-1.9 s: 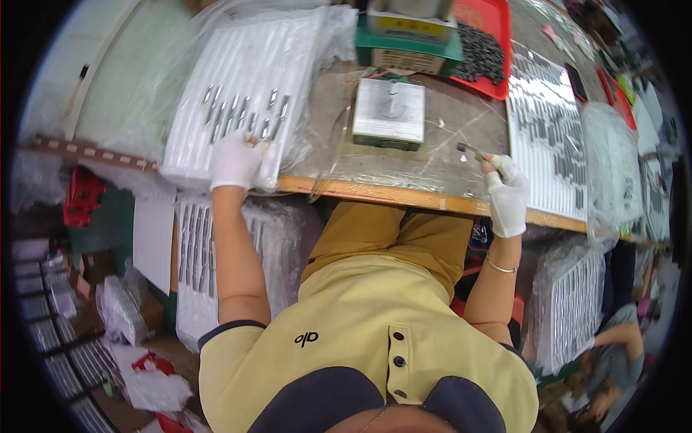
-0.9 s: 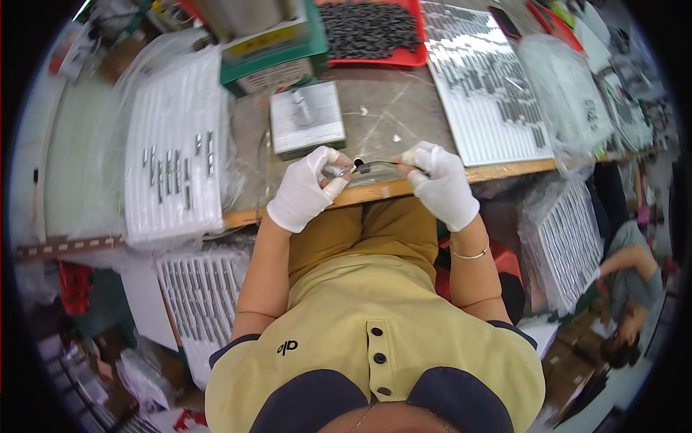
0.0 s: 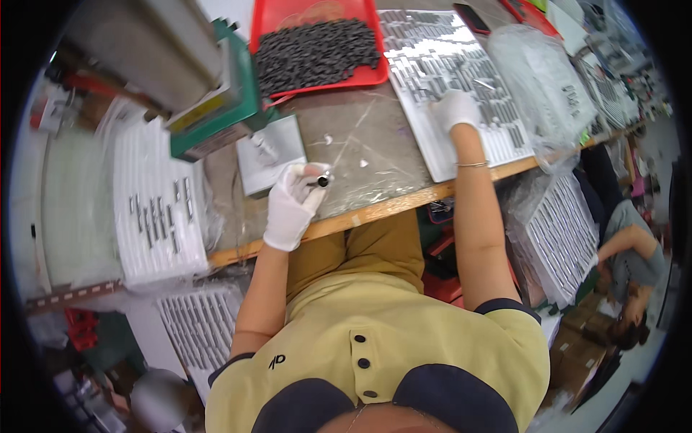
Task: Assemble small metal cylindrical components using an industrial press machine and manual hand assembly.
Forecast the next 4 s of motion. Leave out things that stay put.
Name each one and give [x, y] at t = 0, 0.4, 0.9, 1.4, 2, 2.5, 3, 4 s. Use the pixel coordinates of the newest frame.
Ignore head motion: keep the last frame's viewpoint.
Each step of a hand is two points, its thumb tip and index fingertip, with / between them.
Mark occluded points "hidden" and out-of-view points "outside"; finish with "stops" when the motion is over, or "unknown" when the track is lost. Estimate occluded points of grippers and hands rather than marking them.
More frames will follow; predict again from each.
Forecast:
metal tweezers: [378, 171] [392, 159] [357, 180] [323, 204] [259, 151] [294, 186] [299, 209] [355, 102]
bunch of shiny metal tubes: [317, 182] [313, 195] [322, 198] [308, 197] [272, 139] [281, 201] [253, 230] [249, 201]
shiny silver tube: hidden [392, 148] [344, 170] [319, 185] hidden hidden hidden hidden
left hand: [322, 192]/[316, 176] [319, 203]/[311, 187] [329, 212]/[322, 197] [317, 204]/[310, 189] [239, 159]/[226, 149] [276, 219]/[276, 207] [252, 238]/[243, 227] [259, 204]/[249, 193]
right hand: [430, 103]/[444, 106] [391, 161]/[389, 151] [348, 179]/[346, 177] [325, 194]/[327, 180] [264, 157]/[272, 137] [285, 202]/[279, 179] [297, 215]/[302, 196] [362, 105]/[363, 101]

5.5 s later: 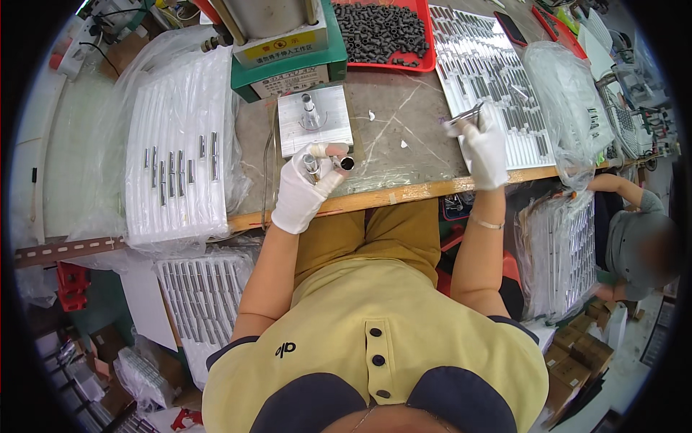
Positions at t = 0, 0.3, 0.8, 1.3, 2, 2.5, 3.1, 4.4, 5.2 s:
metal tweezers: [463, 128] [384, 158] [360, 158] [308, 114] [360, 156] [434, 130] [424, 60] [408, 66] [398, 157]
bunch of shiny metal tubes: [322, 165] [325, 167] [307, 160] [256, 128] [321, 185] [181, 175] [180, 172] [313, 159] [361, 159]
shiny silver tube: [465, 116] [376, 146] [356, 148] [321, 109] hidden hidden hidden hidden hidden
left hand: [348, 170]/[342, 154] [354, 172]/[348, 159] [338, 162]/[323, 140] [270, 133]/[269, 129] [339, 191]/[320, 184] [206, 176]/[191, 167] [194, 179]/[179, 174] [330, 171]/[324, 158] [374, 166]/[370, 154]
right hand: [462, 124]/[457, 120] [373, 162]/[383, 149] [348, 159]/[353, 143] [315, 124]/[324, 115] [338, 169]/[334, 158] [422, 134]/[425, 124] [425, 55]/[431, 60] [422, 64]/[425, 66] [420, 152]/[423, 152]

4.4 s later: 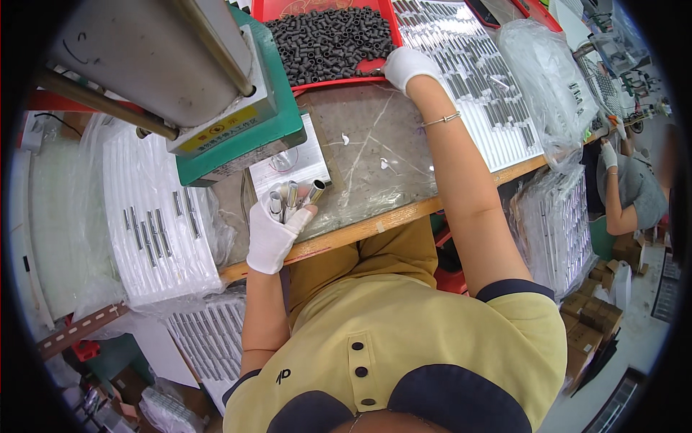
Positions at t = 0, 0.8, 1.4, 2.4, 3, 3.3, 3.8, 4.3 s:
metal tweezers: [377, 71] [380, 191] hidden [397, 154] [352, 237] [346, 195] [291, 145] [349, 209]
bunch of shiny metal tubes: [292, 199] [341, 193] [306, 183] [326, 210] [315, 212] [280, 192] [232, 175] [314, 224]
shiny silver tube: hidden hidden hidden [369, 156] [342, 211] [334, 178] [287, 134] hidden
left hand: [312, 210]/[302, 195] [356, 197]/[349, 186] [337, 194]/[322, 178] [354, 219]/[338, 210] [342, 216]/[321, 210] [324, 197]/[292, 182] [256, 181]/[244, 171] [336, 237]/[317, 232]
right hand: [392, 67]/[396, 68] [403, 181]/[406, 180] [439, 86]/[451, 87] [381, 159]/[365, 163] [344, 217]/[348, 208] [329, 198]/[330, 179] [287, 156]/[290, 131] [337, 219]/[333, 213]

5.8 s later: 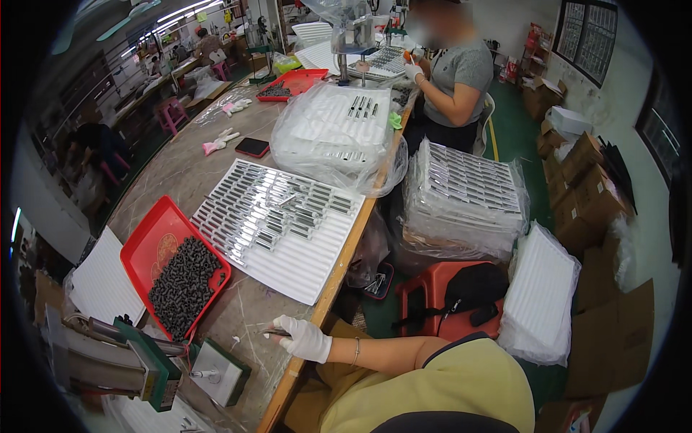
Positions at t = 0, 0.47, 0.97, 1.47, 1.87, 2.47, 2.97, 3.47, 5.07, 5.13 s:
metal tweezers: [277, 332] [267, 329] [267, 334] [243, 298] [228, 271] [254, 298] [280, 321] [280, 324] [240, 259] [234, 266]
bunch of shiny metal tubes: hidden [236, 411] [242, 409] [251, 403] [255, 412] [254, 410] [272, 375] [263, 381] [267, 389] [259, 390]
left hand: [222, 424]/[211, 420] [250, 408]/[244, 401] [247, 404]/[251, 403] [258, 402]/[255, 397] [271, 409]/[264, 403] [267, 408]/[262, 403] [286, 374]/[283, 375] [272, 381]/[276, 377] [284, 384]/[275, 379] [278, 385]/[268, 380]
right hand: [275, 340]/[272, 329] [275, 339]/[264, 324] [275, 341]/[272, 330] [279, 319]/[276, 319] [236, 267]/[237, 264] [281, 307]/[277, 306] [291, 325]/[287, 318] [290, 329]/[292, 322] [241, 259]/[244, 254] [237, 262]/[241, 257]

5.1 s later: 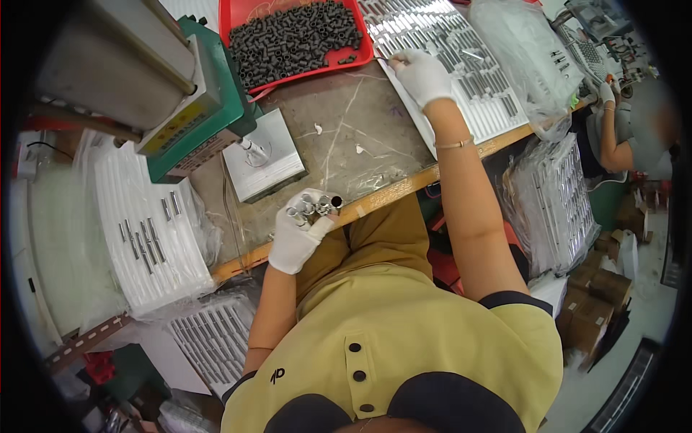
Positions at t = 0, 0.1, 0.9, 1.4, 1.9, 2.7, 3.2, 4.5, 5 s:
metal tweezers: [389, 60] [373, 61] [341, 65] [365, 142] [364, 148] [364, 158] [332, 196] [311, 182] [378, 84]
bunch of shiny metal tubes: [311, 210] [303, 206] [295, 195] [312, 166] [307, 167] [288, 193] [288, 208] [285, 213] [155, 214]
shiny silver tube: hidden hidden hidden hidden hidden [353, 154] [312, 186] hidden hidden
left hand: [337, 218]/[331, 205] [330, 215]/[324, 202] [320, 200]/[314, 186] [336, 172]/[323, 158] [331, 170]/[320, 156] [317, 190]/[302, 178] [315, 202]/[297, 190] [305, 219]/[285, 214] [166, 216]/[154, 229]
right hand: [394, 60]/[395, 59] [383, 61]/[386, 60] [352, 59]/[354, 61] [381, 141]/[382, 135] [428, 68]/[430, 64] [356, 163]/[357, 149] [317, 199]/[316, 181] [299, 199]/[292, 192] [388, 92]/[388, 83]

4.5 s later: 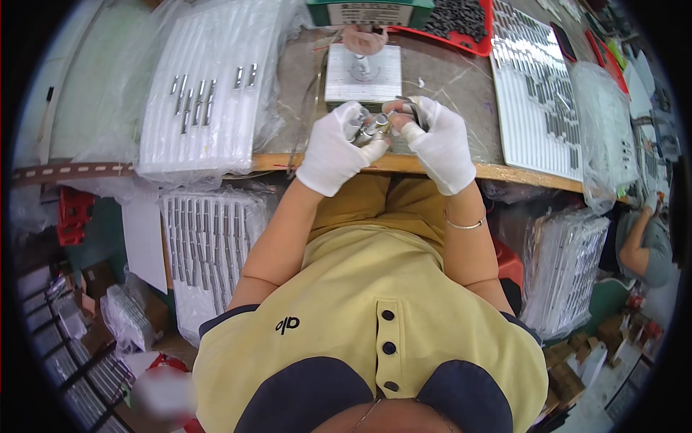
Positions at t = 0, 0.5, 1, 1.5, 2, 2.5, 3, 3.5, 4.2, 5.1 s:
metal tweezers: [413, 111] [490, 75] [474, 43] [475, 43] [456, 121] [495, 123] [529, 126] [500, 100] [426, 148] [403, 84]
bunch of shiny metal tubes: [370, 128] [222, 79] [217, 91] [356, 99] [415, 120] [407, 104] [389, 101] [394, 130] [372, 126] [317, 90]
shiny silver tube: hidden hidden hidden hidden hidden hidden [522, 117] [477, 94] [412, 125] [340, 87]
left hand: [386, 142]/[369, 129] [232, 85]/[211, 94] [229, 99]/[223, 95] [377, 113]/[367, 102] [425, 128]/[419, 115] [428, 121]/[424, 105] [419, 122]/[414, 102] [424, 150]/[422, 133] [404, 145]/[392, 126] [342, 106]/[330, 93]
right hand: [395, 120]/[390, 112] [496, 85]/[497, 79] [479, 44]/[480, 45] [477, 51]/[476, 49] [479, 125]/[476, 123] [533, 88]/[539, 93] [527, 118]/[522, 114] [490, 102]/[475, 93] [409, 139]/[417, 123] [387, 86]/[393, 67]

